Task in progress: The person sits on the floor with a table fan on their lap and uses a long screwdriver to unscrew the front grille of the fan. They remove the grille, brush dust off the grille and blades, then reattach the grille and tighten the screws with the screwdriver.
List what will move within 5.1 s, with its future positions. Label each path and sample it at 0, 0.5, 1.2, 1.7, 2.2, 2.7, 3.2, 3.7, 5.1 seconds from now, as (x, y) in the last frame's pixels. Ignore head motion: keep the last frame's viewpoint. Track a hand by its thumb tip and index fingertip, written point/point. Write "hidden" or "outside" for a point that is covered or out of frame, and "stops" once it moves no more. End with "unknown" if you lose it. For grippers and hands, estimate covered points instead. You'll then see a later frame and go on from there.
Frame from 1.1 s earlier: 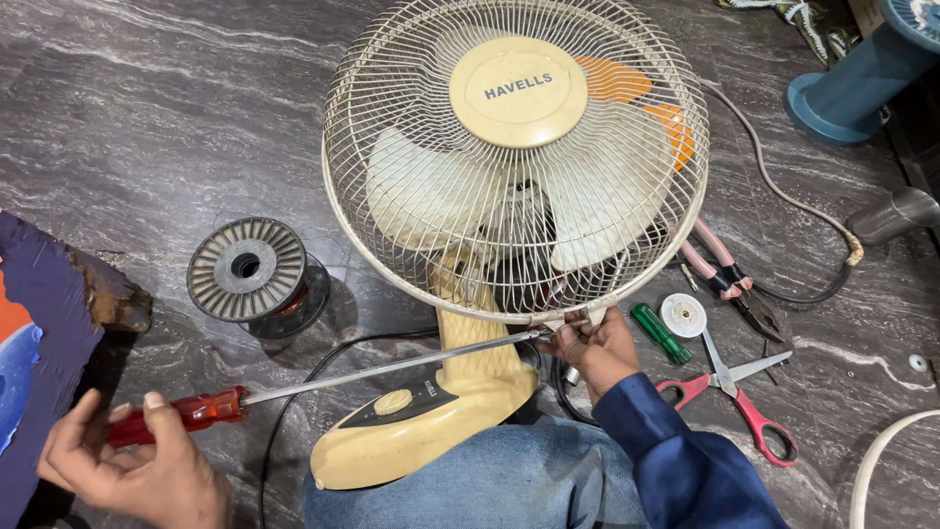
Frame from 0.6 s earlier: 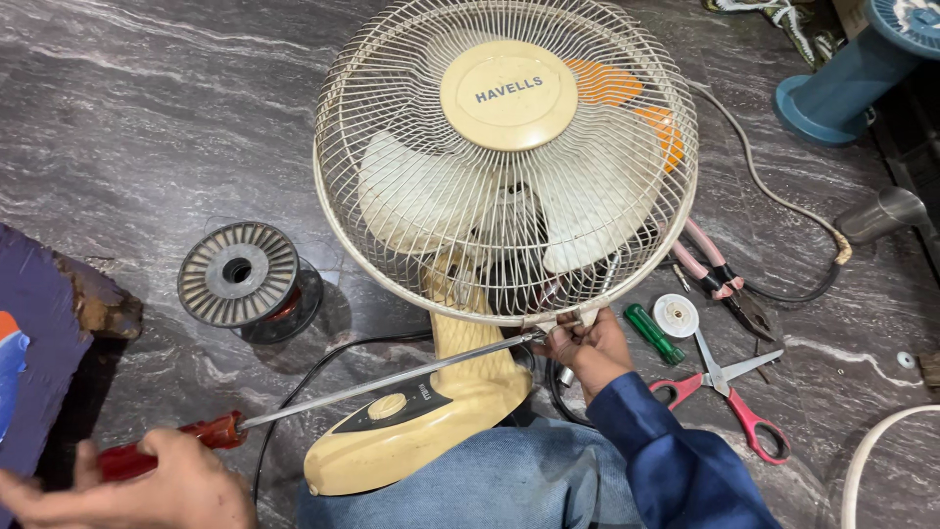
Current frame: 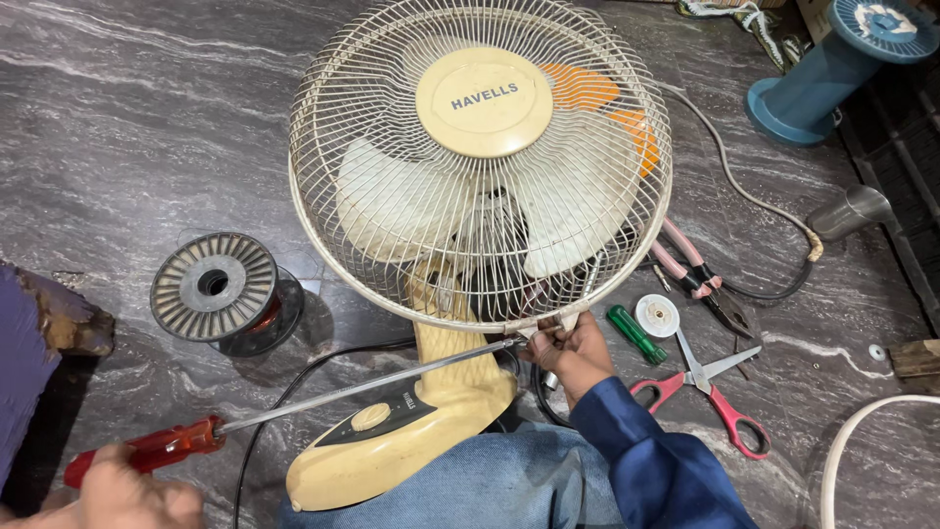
left hand: (136, 461)/(91, 454) (127, 462)/(41, 463) (18, 483)/(51, 482) (1, 492)/(55, 480) (24, 490)/(90, 480) (27, 483)/(98, 477) (10, 496)/(54, 472) (11, 508)/(60, 483) (12, 490)/(59, 469)
right hand: (536, 337)/(548, 304) (538, 334)/(548, 302) (538, 334)/(534, 312) (540, 332)/(553, 308) (543, 329)/(552, 308) (579, 304)/(564, 307) stops

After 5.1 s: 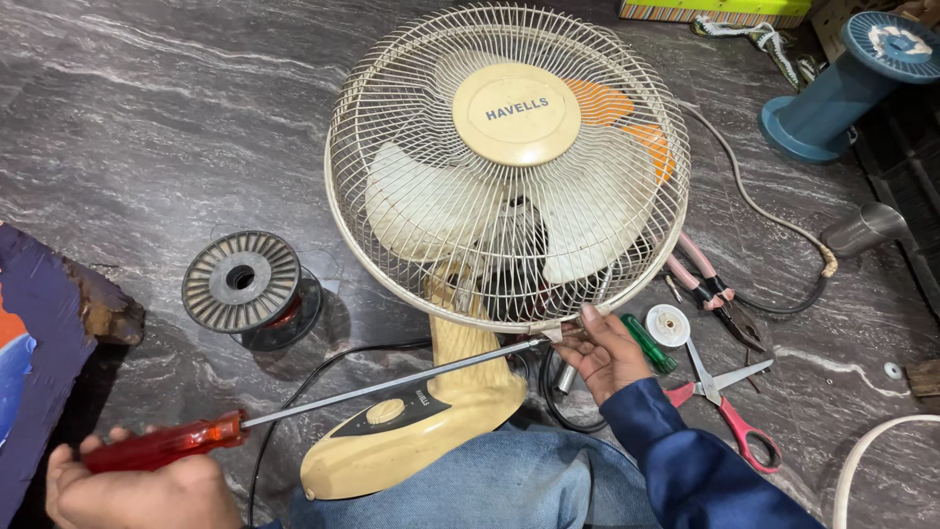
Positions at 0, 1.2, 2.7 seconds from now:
left hand: (57, 457)/(98, 441) (19, 471)/(73, 470) (61, 435)/(117, 434)

